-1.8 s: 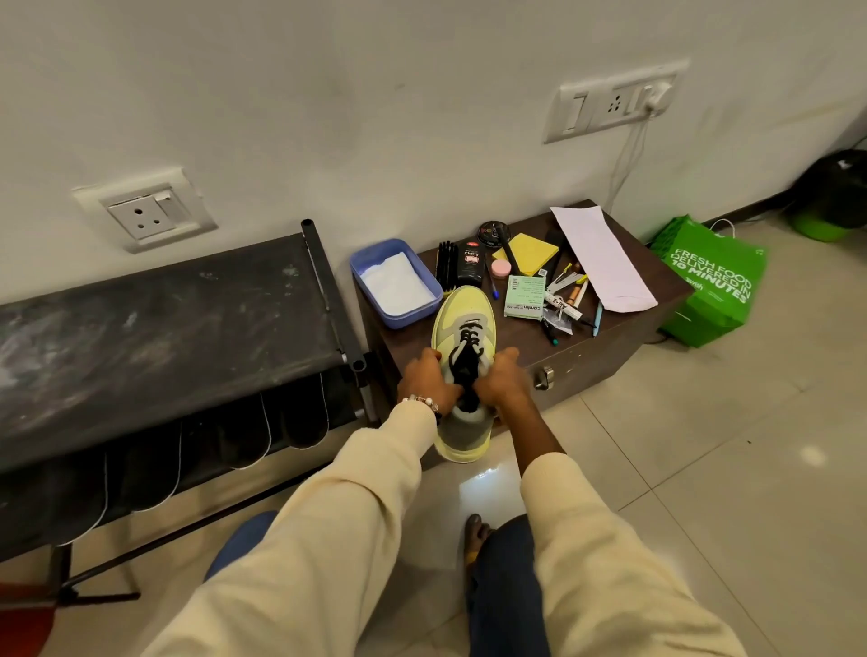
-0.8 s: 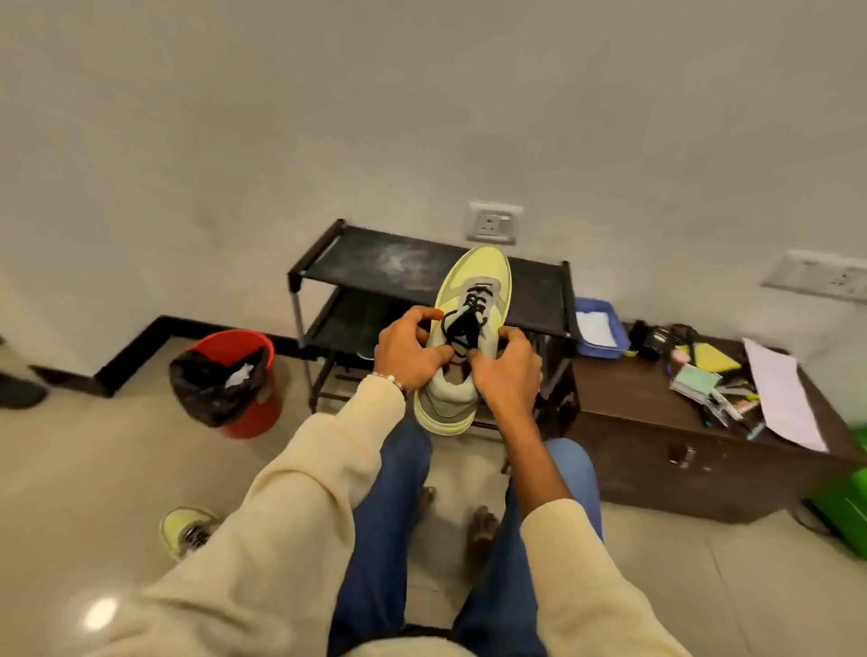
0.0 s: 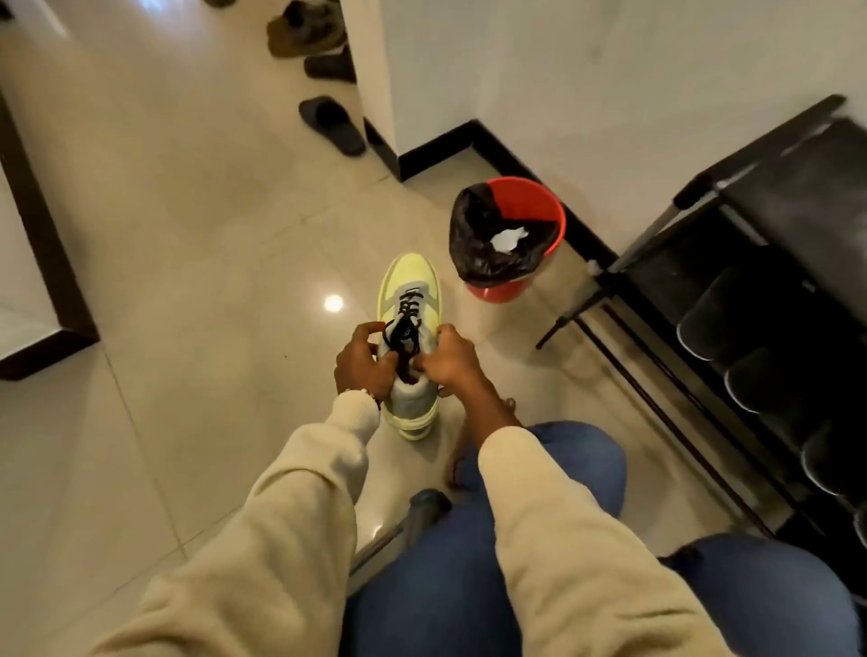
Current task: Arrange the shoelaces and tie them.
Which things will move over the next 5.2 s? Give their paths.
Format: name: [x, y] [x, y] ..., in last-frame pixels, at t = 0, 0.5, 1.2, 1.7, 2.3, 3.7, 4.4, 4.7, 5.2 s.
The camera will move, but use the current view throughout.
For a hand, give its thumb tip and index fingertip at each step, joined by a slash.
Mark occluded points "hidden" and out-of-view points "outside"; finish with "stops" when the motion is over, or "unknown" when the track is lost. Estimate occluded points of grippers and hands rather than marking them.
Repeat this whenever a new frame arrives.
yellow and grey sneaker: [408, 339] [354, 373] stops
left hand: [393, 352]/[386, 326] [346, 401]/[334, 384] [355, 407]/[347, 396] [446, 339]/[465, 328] outside outside outside outside outside
right hand: [408, 358]/[432, 336] [358, 406]/[372, 391] [372, 392]/[371, 388] [489, 351]/[477, 349] outside outside outside outside outside

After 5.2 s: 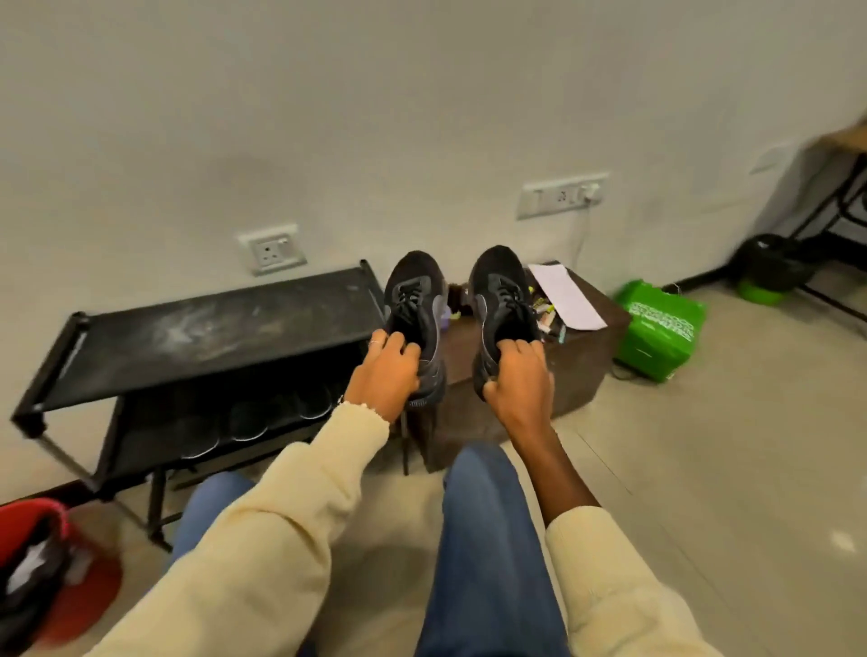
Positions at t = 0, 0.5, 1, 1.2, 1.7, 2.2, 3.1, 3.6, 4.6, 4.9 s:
black and grey sneaker: [415, 322] [300, 296] [282, 291] [274, 284] [276, 287] [276, 290] [276, 303] stops
black and grey sneaker: [503, 314] [357, 271] [334, 271] [327, 274] [329, 276] [329, 277] [334, 286] stops
left hand: [412, 368]/[408, 351] [303, 334]/[300, 318] [293, 315]/[290, 295] [283, 315]/[283, 296] [290, 312]/[290, 290] [285, 312]/[291, 284] [55, 591]/[75, 569] outside outside outside
right hand: [494, 378]/[502, 349] [369, 325]/[366, 303] [330, 316]/[330, 290] [327, 313]/[325, 288] [334, 307]/[326, 285] [335, 303]/[325, 283] [122, 511]/[104, 519] outside outside outside

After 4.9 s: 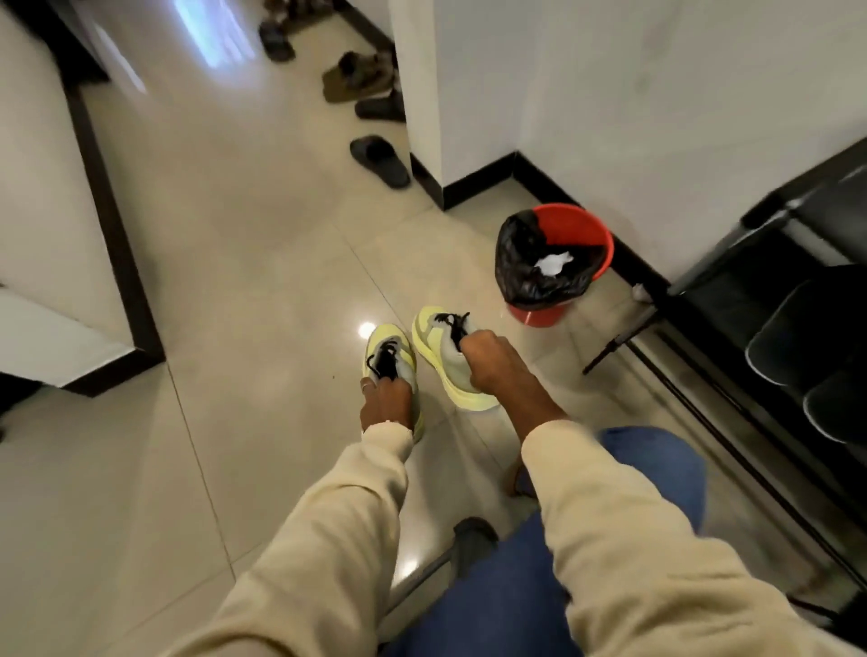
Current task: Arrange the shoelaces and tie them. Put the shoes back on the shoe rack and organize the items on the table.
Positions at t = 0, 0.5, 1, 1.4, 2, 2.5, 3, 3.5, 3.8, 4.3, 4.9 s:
yellow and grey sneaker: [389, 368] [531, 245] outside outside outside outside outside outside stops
yellow and grey sneaker: [452, 355] [648, 275] outside outside outside outside outside outside stops
left hand: [390, 400]/[389, 381] [492, 314]/[500, 286] outside outside outside outside outside outside unknown
right hand: [474, 361]/[469, 345] [694, 367]/[685, 316] outside outside outside outside outside outside unknown

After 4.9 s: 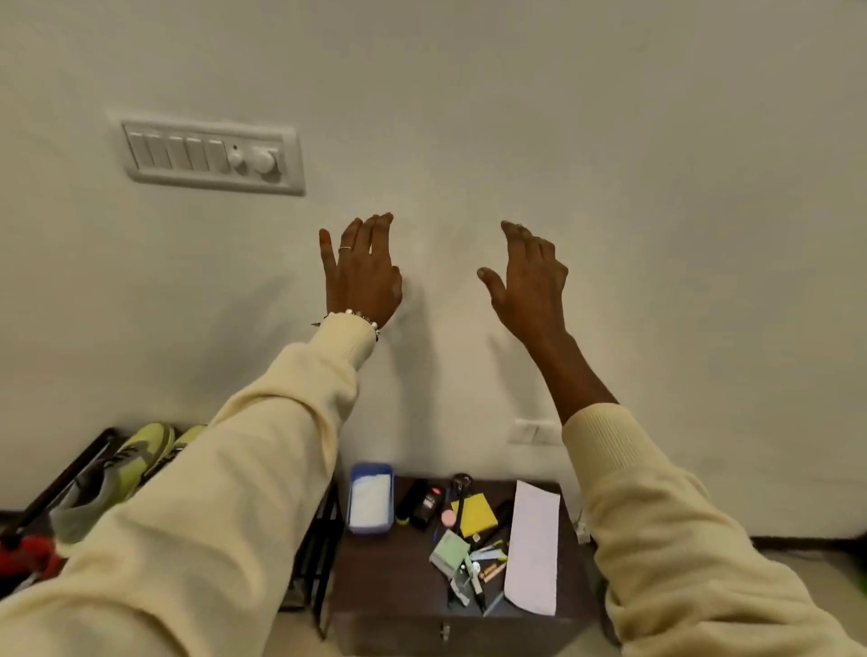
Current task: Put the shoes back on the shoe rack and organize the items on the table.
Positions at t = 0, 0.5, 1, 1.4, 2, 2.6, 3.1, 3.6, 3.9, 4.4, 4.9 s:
brown cabinet door with metal handle: [387, 644] [387, 644] [387, 644] [387, 644] outside outside outside outside stops
plain brown cabinet door: [522, 629] [522, 629] [522, 629] [522, 629] [522, 629] [522, 629] [522, 629] [522, 629] [522, 629] [523, 655] outside
left hand: [385, 270]/[383, 217] [439, 486]/[443, 455] [459, 640]/[464, 641] [433, 626]/[433, 635] [414, 635]/[368, 632] [417, 649]/[358, 639] outside outside outside/[441, 626] outside outside
right hand: [482, 265]/[508, 223] [527, 478]/[532, 452] [488, 635]/[485, 640] [439, 644]/[440, 647] outside outside outside outside outside outside outside

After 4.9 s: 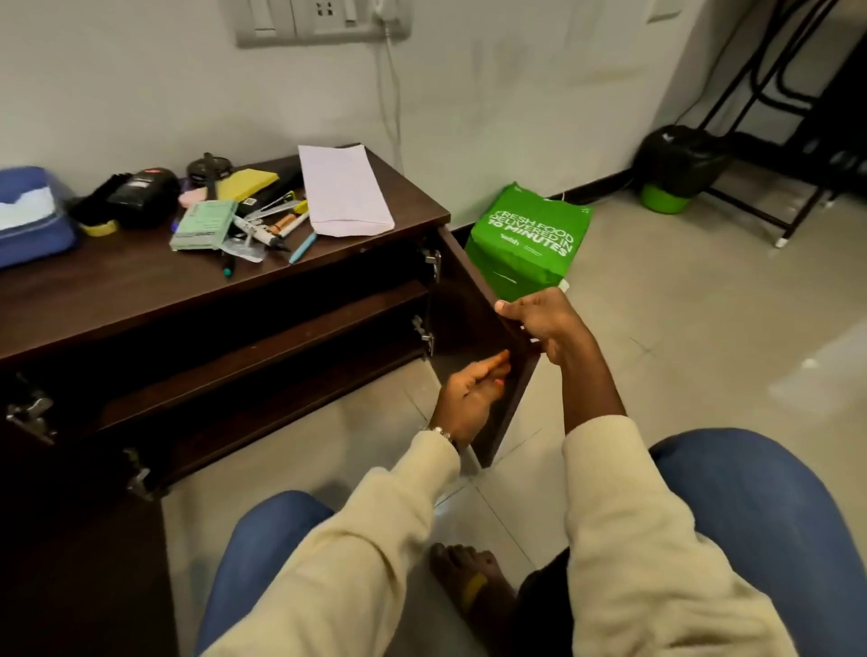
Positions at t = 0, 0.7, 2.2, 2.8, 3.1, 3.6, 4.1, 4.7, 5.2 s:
plain brown cabinet door: [481, 345] [534, 319] stops
pale pink envelope: [343, 190] [343, 190] [347, 191] [347, 174] [362, 178] [397, 134] [432, 269] [414, 327] [381, 296]
yellow sticky note pad: [245, 184] [245, 184] [245, 184] [263, 181] [274, 148] [260, 149] [362, 322] [328, 341] [318, 301]
left hand: [495, 385]/[506, 356] [330, 305]/[345, 296] [213, 178]/[211, 186] [259, 187]/[246, 192] [251, 151]/[241, 153] [195, 153]/[203, 131] [311, 296]/[343, 310] [298, 331]/[291, 336] [303, 295]/[290, 296]
right hand: [494, 307]/[502, 321] [440, 267]/[430, 259] [353, 207]/[391, 193] [366, 164]/[372, 167] [378, 163]/[380, 158] [414, 176]/[410, 146] [457, 309]/[441, 281] [439, 335]/[428, 321] [401, 273]/[402, 264]

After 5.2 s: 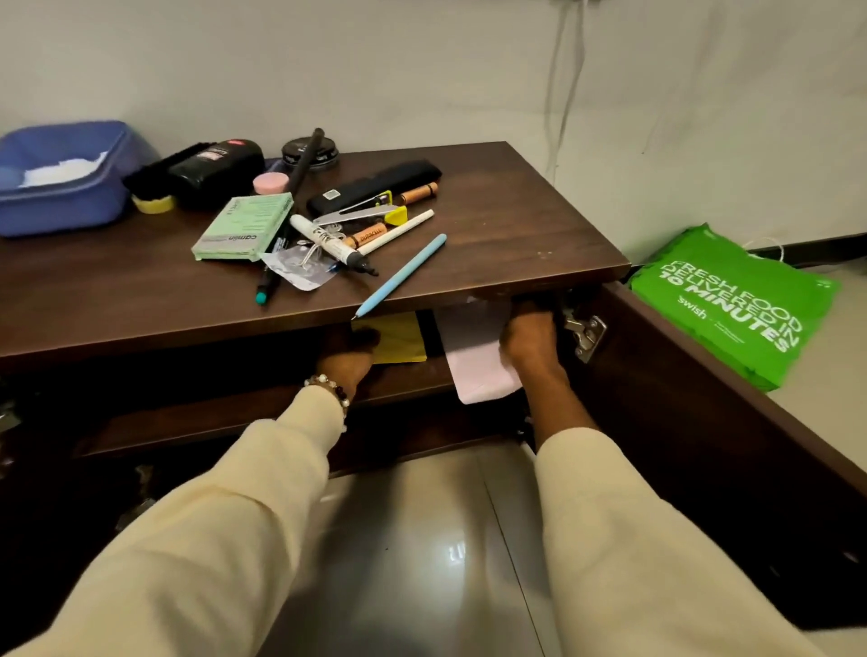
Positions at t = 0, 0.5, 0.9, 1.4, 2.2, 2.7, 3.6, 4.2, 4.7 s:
yellow sticky note pad: [393, 339] [412, 339] [411, 340] [387, 347] stops
light blue pen: [401, 275] [401, 275] [401, 275] [401, 275] [457, 269] [456, 254] [390, 439] [367, 398] [355, 376]
thin white pen: [394, 233] [394, 233] [394, 233] [394, 233] [406, 219] [411, 193] [307, 371] [319, 360] [326, 353]
left hand: [374, 330]/[360, 325] [399, 359]/[389, 338] [404, 362]/[386, 335] [361, 375]/[373, 370] [387, 225]/[371, 214] [382, 202]/[362, 208] [299, 413]/[306, 433] [312, 361]/[304, 351] [314, 372]/[317, 380]
right hand: [513, 326]/[517, 313] [476, 350]/[479, 355] [477, 355]/[485, 346] [470, 340]/[472, 346] [451, 234]/[475, 226] [442, 211]/[472, 222] [368, 412]/[364, 414] [354, 338]/[361, 331] [371, 345]/[373, 336]

